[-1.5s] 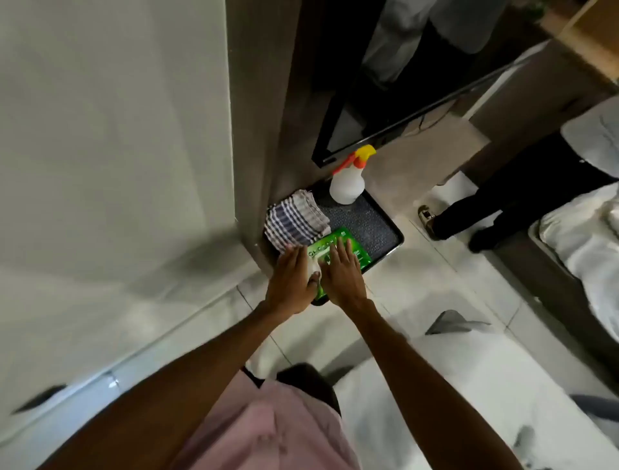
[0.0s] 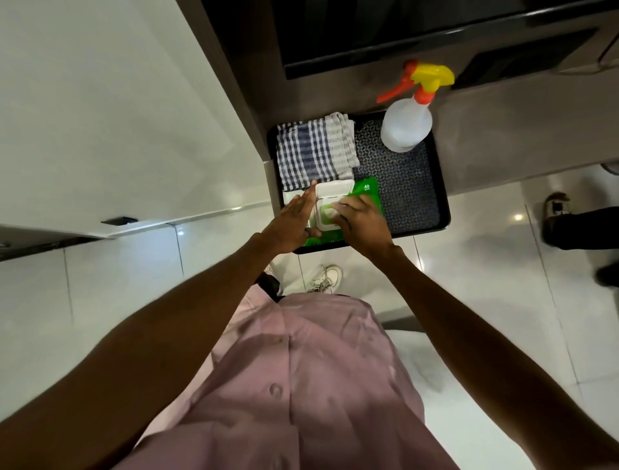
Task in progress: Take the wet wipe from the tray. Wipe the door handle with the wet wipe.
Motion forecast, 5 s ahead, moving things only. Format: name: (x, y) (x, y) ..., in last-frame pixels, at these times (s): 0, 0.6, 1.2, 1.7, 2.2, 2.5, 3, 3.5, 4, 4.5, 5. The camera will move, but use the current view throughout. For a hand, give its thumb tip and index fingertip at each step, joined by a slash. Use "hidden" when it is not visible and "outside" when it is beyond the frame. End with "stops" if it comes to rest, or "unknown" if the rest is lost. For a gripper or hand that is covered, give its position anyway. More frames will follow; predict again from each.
white wet wipe: (332, 211) (364, 199) (319, 178) outside outside outside outside outside outside outside outside
left hand: (318, 235)/(312, 183) (326, 236)/(329, 208) (292, 201)/(299, 181) outside outside outside outside outside outside outside outside
right hand: (339, 216)/(339, 208) (373, 194)/(374, 192) (328, 183)/(327, 177) outside outside outside outside outside outside outside outside

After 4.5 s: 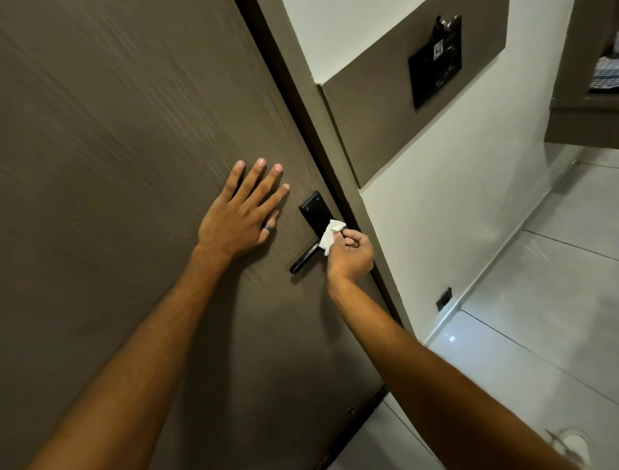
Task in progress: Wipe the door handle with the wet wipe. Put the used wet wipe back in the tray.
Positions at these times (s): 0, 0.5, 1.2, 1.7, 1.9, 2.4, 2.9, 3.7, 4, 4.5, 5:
white wet wipe: (331, 235) (333, 224) (335, 228) (306, 252) (322, 235) (293, 274) (340, 227) (598, 113) outside outside outside
left hand: (277, 213)/(286, 175) (278, 212)/(286, 175) (278, 211)/(286, 174) (278, 213)/(286, 176) (277, 212)/(284, 176) (276, 212)/(284, 176) (284, 211)/(291, 174) (595, 97)/(590, 96) outside outside outside
right hand: (338, 236)/(344, 234) (338, 225)/(341, 220) (340, 227)/(342, 218) (312, 264)/(306, 256) (323, 243)/(319, 250) (302, 279)/(298, 268) (344, 225)/(344, 217) (613, 93)/(582, 106) outside outside outside

